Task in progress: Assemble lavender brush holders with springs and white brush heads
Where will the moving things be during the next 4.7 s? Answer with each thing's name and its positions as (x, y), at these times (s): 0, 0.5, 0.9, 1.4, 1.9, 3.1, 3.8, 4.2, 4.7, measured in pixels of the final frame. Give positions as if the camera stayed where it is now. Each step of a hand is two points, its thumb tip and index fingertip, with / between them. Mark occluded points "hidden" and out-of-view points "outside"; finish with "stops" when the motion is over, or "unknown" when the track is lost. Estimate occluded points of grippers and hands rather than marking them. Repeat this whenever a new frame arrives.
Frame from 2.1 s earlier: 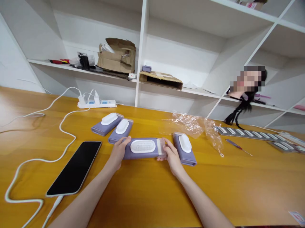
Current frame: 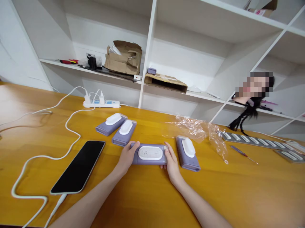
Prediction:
lavender brush holder with white brush head: (149, 154) (149, 154) (149, 154) (150, 153) (149, 154) (152, 153) (150, 150) (146, 148) (147, 150)
clear plastic cap: (165, 153) (166, 153) (165, 153) (166, 152) (166, 153) (169, 151) (171, 149) (168, 149) hidden
left hand: (139, 142)/(139, 147) (140, 142)/(139, 146) (140, 142)/(139, 146) (139, 141)/(139, 146) (139, 142)/(140, 146) (139, 141)/(140, 145) (137, 140)/(138, 144) (133, 138)/(134, 141) (136, 140)/(136, 143)
right hand: (166, 149)/(164, 143) (165, 148)/(163, 144) (166, 149)/(164, 144) (166, 148)/(164, 143) (166, 148)/(164, 144) (170, 148)/(167, 142) (174, 145)/(172, 139) (170, 150)/(170, 140) (167, 156)/(167, 145)

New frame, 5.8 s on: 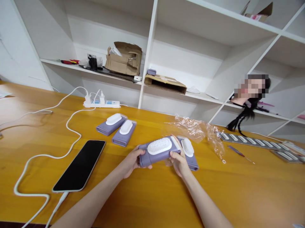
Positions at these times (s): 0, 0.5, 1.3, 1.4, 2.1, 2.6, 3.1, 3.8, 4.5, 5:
lavender brush holder with white brush head: (159, 150) (159, 150) (156, 166) (155, 169) (149, 164) (149, 158) (150, 156) (153, 158) (147, 146) (157, 150)
left hand: (146, 150)/(149, 146) (147, 151)/(149, 147) (150, 150)/(155, 155) (153, 152)/(159, 156) (151, 149)/(153, 150) (147, 150)/(148, 144) (147, 148)/(147, 140) (148, 148)/(147, 140) (141, 140)/(137, 134) (145, 147)/(147, 141)
right hand: (171, 151)/(172, 135) (171, 152)/(174, 135) (171, 157)/(167, 139) (169, 158)/(164, 140) (167, 145)/(164, 138) (152, 166)/(165, 139) (156, 155)/(160, 138) (160, 150)/(162, 138) (151, 161)/(155, 146) (175, 148)/(174, 139)

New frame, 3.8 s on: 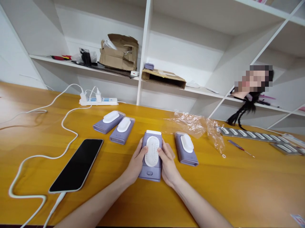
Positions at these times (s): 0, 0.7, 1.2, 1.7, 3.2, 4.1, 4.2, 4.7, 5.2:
lavender brush holder with white brush head: (152, 155) (145, 143) (156, 147) (157, 148) (154, 149) (154, 149) (153, 150) (151, 148) (151, 150)
left hand: (147, 145)/(146, 137) (139, 138)/(136, 132) (143, 144)/(145, 138) (146, 146)/(145, 142) (141, 143)/(143, 138) (143, 146)/(144, 137) (142, 146)/(143, 139) (140, 144)/(141, 140) (139, 143)/(140, 140)
right hand: (159, 147)/(161, 135) (150, 158)/(154, 142) (175, 145)/(173, 135) (172, 150)/(172, 135) (166, 152)/(168, 142) (167, 153)/(167, 141) (167, 152)/(166, 141) (168, 152)/(165, 142) (167, 153)/(165, 143)

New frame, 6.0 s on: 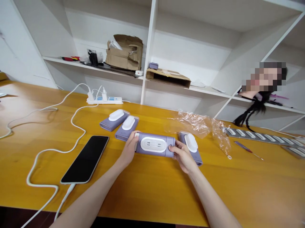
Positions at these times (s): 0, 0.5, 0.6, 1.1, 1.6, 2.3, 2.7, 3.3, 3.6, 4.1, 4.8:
lavender brush holder with white brush head: (154, 145) (156, 146) (156, 147) (158, 145) (152, 150) (151, 151) (151, 151) (149, 156) stops
left hand: (138, 135)/(142, 134) (137, 136)/(140, 138) (137, 137)/(140, 139) (140, 138)/(142, 137) (137, 136)/(141, 137) (137, 136)/(140, 138) (138, 135)/(141, 138) (157, 173)/(164, 142) (154, 174)/(158, 151) (155, 173)/(159, 150) (155, 168)/(160, 147)
right hand: (169, 147)/(168, 142) (170, 141)/(170, 140) (171, 140)/(171, 140) (173, 140)/(173, 138) (165, 151)/(165, 146) (163, 154)/(166, 152) (164, 155)/(167, 153) (160, 157)/(160, 157) (160, 159)/(158, 159) (160, 159)/(157, 158) (159, 159)/(157, 155)

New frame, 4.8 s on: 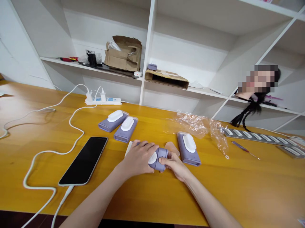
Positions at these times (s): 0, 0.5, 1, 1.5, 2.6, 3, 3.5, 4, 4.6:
lavender brush holder with white brush head: (147, 156) (147, 155) (148, 154) (149, 155) (150, 154) (150, 153) (150, 150) (149, 148) (149, 145)
left hand: (155, 168)/(160, 148) (153, 165)/(159, 145) (153, 166)/(160, 146) (154, 164)/(160, 147) (155, 164)/(161, 147) (155, 163)/(160, 147) (148, 140)/(141, 128) (141, 136)/(138, 134) (142, 138)/(135, 131)
right hand: (159, 159)/(157, 156) (157, 159)/(157, 158) (156, 159)/(156, 157) (158, 161)/(158, 156) (162, 161)/(163, 155) (160, 162)/(163, 156) (159, 163)/(163, 162) (165, 159)/(160, 150) (164, 154)/(162, 144)

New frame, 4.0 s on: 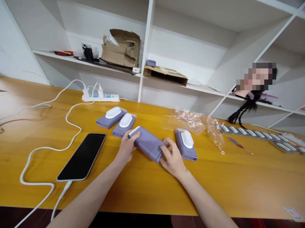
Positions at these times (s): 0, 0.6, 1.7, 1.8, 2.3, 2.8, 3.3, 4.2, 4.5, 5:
left hand: (140, 132)/(137, 130) (140, 133)/(134, 127) (151, 157)/(156, 140) (151, 156)/(156, 140) (152, 156)/(157, 141) (153, 157)/(158, 143) (154, 153)/(158, 141) (153, 153)/(158, 141) (153, 155)/(158, 143) (153, 156)/(159, 143)
right hand: (163, 154)/(159, 146) (162, 149)/(160, 140) (160, 151)/(158, 139) (157, 152)/(158, 141) (158, 155)/(160, 152) (157, 158)/(158, 155) (156, 156)/(158, 151) (158, 155)/(165, 155) (159, 157)/(164, 156) (160, 157)/(164, 156)

